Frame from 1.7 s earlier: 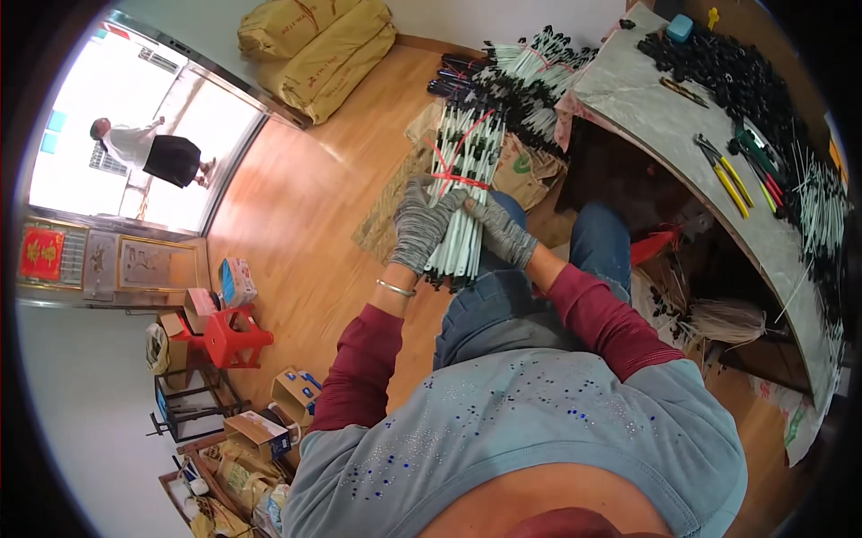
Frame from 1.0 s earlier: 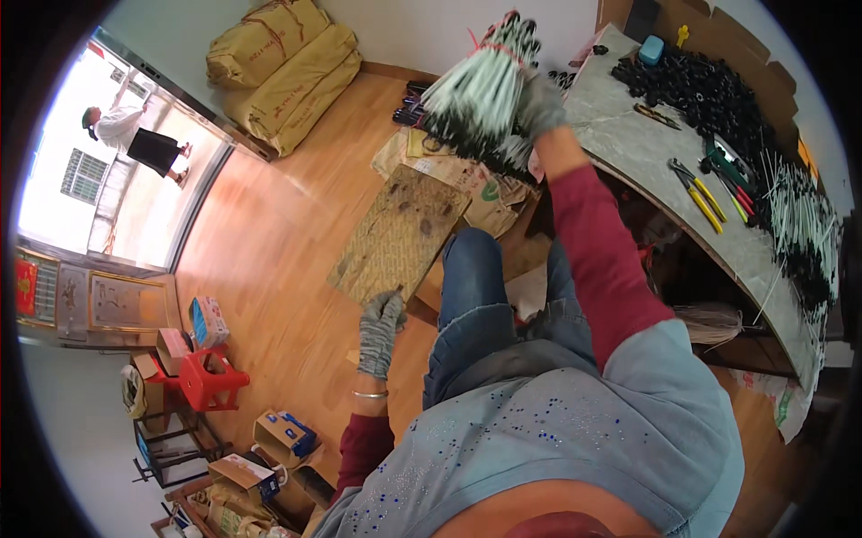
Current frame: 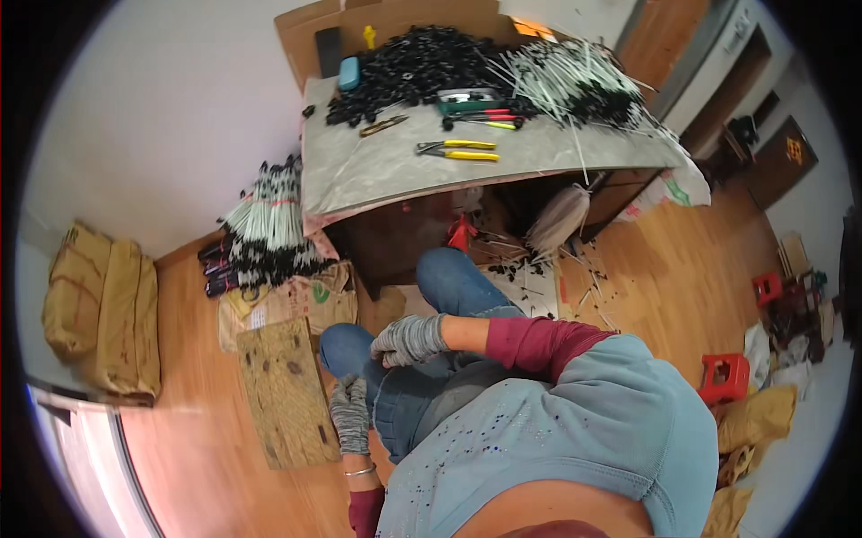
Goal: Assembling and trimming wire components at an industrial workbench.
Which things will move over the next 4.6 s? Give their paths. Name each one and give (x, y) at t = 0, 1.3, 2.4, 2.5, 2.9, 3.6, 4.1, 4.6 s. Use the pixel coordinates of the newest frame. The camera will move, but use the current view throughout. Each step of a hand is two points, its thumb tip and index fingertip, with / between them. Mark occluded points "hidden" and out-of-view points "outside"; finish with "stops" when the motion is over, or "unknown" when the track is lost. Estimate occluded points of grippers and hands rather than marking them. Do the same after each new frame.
loose bunch of black-tipped white ribs: hidden (546, 81) (638, 59) (656, 73) (493, 208) (413, 248) (426, 198) (490, 192)
left hand: (370, 394)/(367, 391) (390, 198)/(379, 185) (417, 180)/(407, 174) (432, 181)/(424, 176) (464, 176)/(468, 175) (403, 235)/(419, 236) (430, 184)/(435, 184) (495, 179)/(492, 180)
right hand: (399, 376)/(392, 369) (543, 84)/(550, 86) (646, 64)/(637, 63) (661, 82)/(651, 81) (528, 214)/(522, 226) (506, 93)/(519, 98) (543, 66)/(548, 69) (522, 202)/(516, 204)

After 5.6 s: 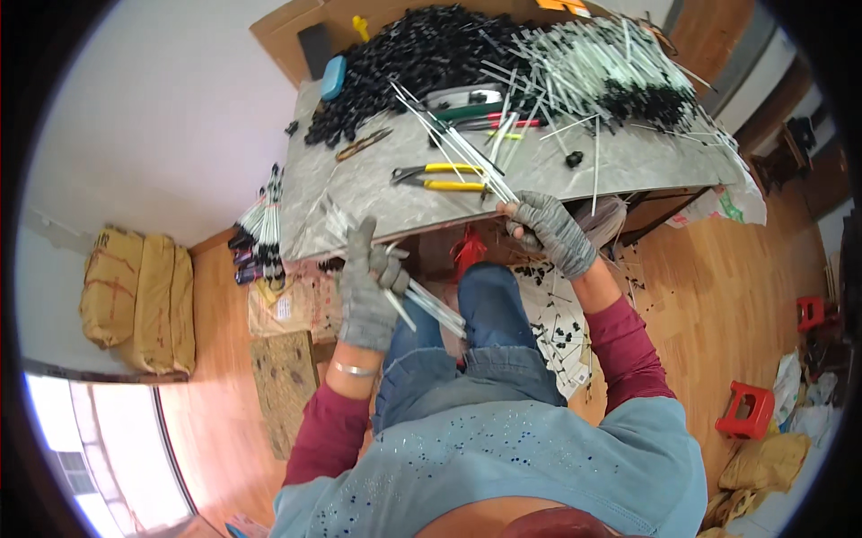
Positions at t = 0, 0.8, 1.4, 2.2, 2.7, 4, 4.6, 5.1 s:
loose bunch of black-tipped white ribs: (384, 272) (379, 264) (352, 278) (375, 256) (342, 324) (363, 262) (394, 270) (388, 294)
left hand: (367, 243)/(383, 244) (362, 258)/(378, 260) (334, 252)/(356, 239) (365, 232)/(387, 227) (333, 311)/(351, 302) (364, 251)/(373, 248) (389, 257)/(404, 266) (376, 285)/(396, 283)
right hand: (519, 218)/(512, 222) (490, 147)/(513, 138) (498, 114)/(499, 98) (489, 240)/(476, 231) (438, 174)/(443, 162) (430, 274)/(427, 247) (462, 272)/(464, 261) (569, 93)/(577, 94)

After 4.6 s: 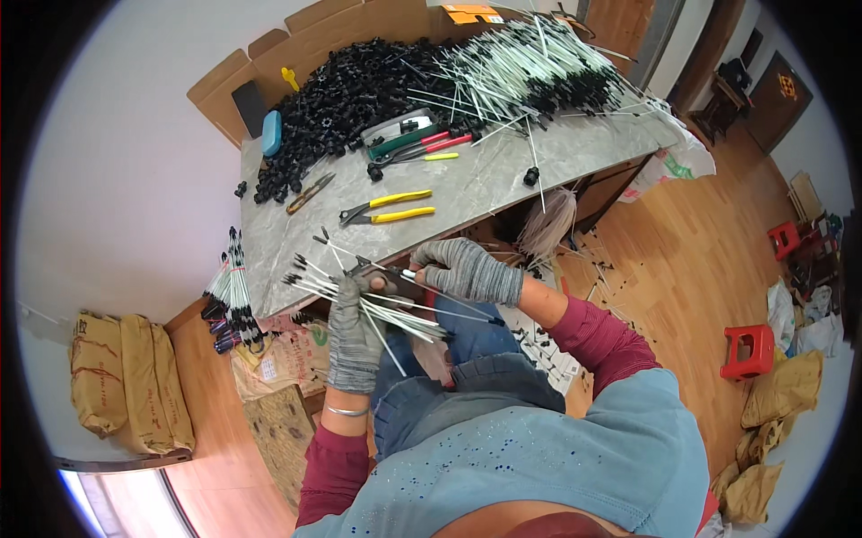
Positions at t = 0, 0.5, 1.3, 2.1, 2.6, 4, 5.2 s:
loose bunch of black-tipped white ribs: (366, 299) (366, 323) (373, 304) (367, 335) (359, 327) (365, 335) (367, 314)
left hand: (359, 287)/(375, 293) (353, 317)/(371, 311) (379, 294)/(389, 288) (365, 326)/(380, 329) (356, 319)/(369, 314) (366, 317)/(371, 314) (398, 329)/(406, 309)
right hand: (431, 287)/(430, 278) (496, 101)/(504, 100) (443, 293)/(447, 302) (509, 99)/(515, 99) (515, 145)/(511, 135) (455, 350)/(448, 350) (389, 243)/(357, 233)

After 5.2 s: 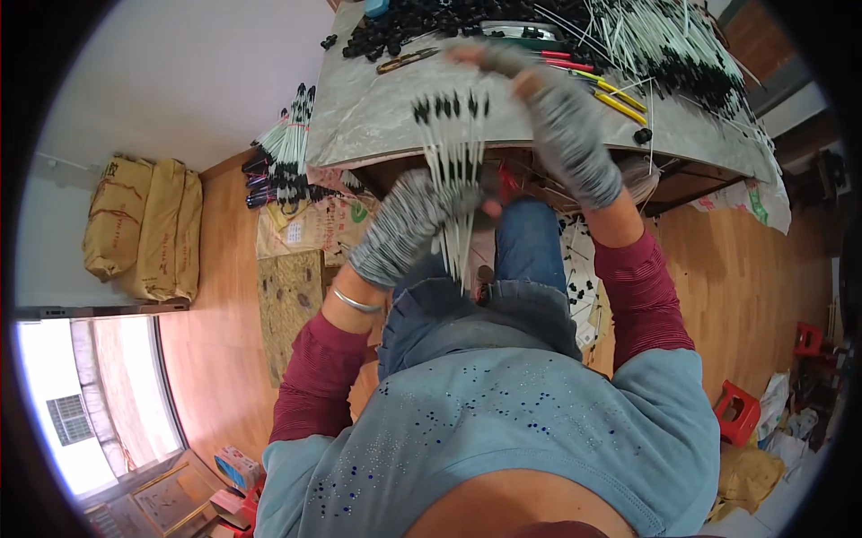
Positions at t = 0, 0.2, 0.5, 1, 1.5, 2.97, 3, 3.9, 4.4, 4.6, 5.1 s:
loose bunch of black-tipped white ribs: (454, 182) (415, 62) (405, 40) (393, 53) (481, 190) (493, 195) (492, 195) (473, 166) (464, 159) stops
left hand: (485, 208)/(497, 193) (474, 107)/(488, 92) (438, 48)/(454, 35) (424, 43)/(449, 31) (503, 224)/(519, 214) (512, 222)/(528, 206) (511, 221)/(528, 206) (497, 203)/(510, 192) (487, 169)/(493, 162) stops
right hand: (525, 108)/(485, 89) (614, 79)/(576, 60) (528, 114)/(514, 96) (477, 162)/(440, 168) (551, 88)/(509, 83) (514, 169)/(507, 146) (524, 160)/(515, 139) (439, 164)/(423, 132) (551, 42)/(550, 34) (553, 22)/(556, 17) (525, 51)/(528, 45)

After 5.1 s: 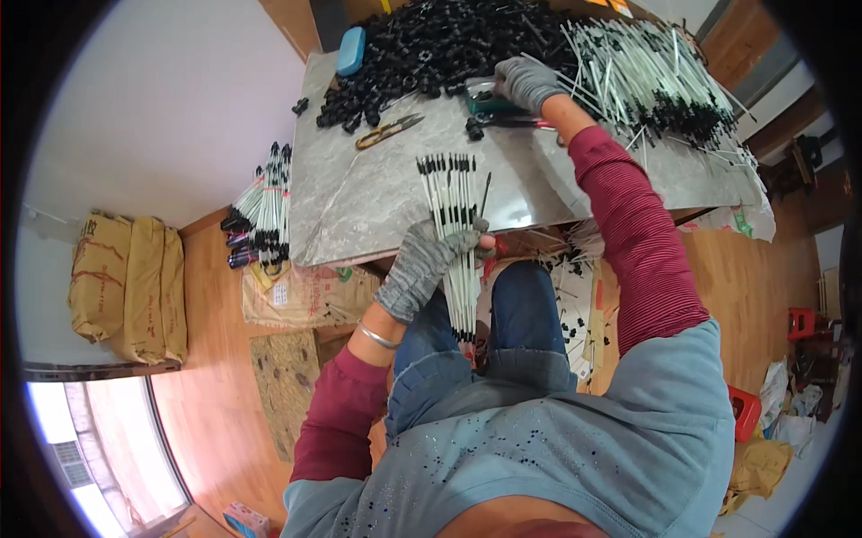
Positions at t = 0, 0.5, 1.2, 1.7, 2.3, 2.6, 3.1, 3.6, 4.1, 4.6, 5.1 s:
thin metal wire: hidden (500, 83) (487, 99) (472, 160) (465, 163) (461, 162) (458, 161) (452, 161) (448, 163) (448, 163) (440, 164)
right hand: (508, 102)/(510, 94) (509, 92)/(513, 84) (499, 122)/(496, 115) (487, 175)/(490, 163) (485, 172)/(485, 159) (481, 176)/(480, 163) (480, 168)/(474, 157) (475, 169)/(469, 156) (475, 170)/(467, 158) (474, 172)/(465, 159) (467, 173)/(456, 162)

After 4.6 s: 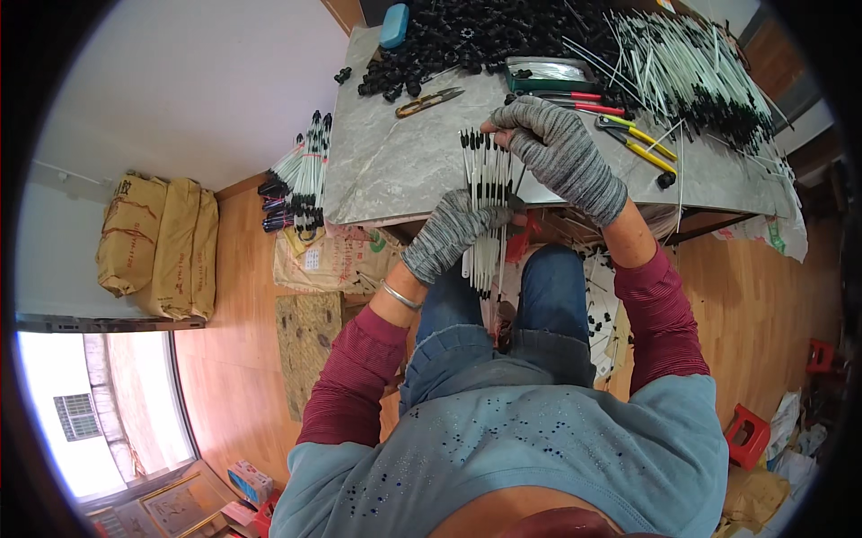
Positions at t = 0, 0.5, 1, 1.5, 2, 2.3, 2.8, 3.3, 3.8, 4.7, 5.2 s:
thin metal wire: (486, 133) (479, 133) (476, 130) (479, 131) (476, 131) (477, 133) (478, 141) (479, 155) (482, 159) (507, 149) (511, 169)
left hand: (520, 224)/(526, 217) (517, 228)/(522, 220) (519, 230)/(523, 221) (518, 225)/(523, 215) (517, 227)/(523, 217) (519, 225)/(527, 217) (513, 233)/(516, 225) (503, 246)/(512, 239) (502, 243)/(509, 239) (510, 233)/(518, 227) (514, 248)/(525, 235)
right hand: (512, 144)/(504, 131) (505, 144)/(495, 133) (496, 148)/(484, 133) (505, 140)/(496, 130) (501, 141)/(491, 131) (499, 143)/(489, 131) (501, 154)/(491, 137) (499, 174)/(492, 156) (496, 179)/(497, 156) (553, 107)/(549, 101) (557, 74)/(559, 64)

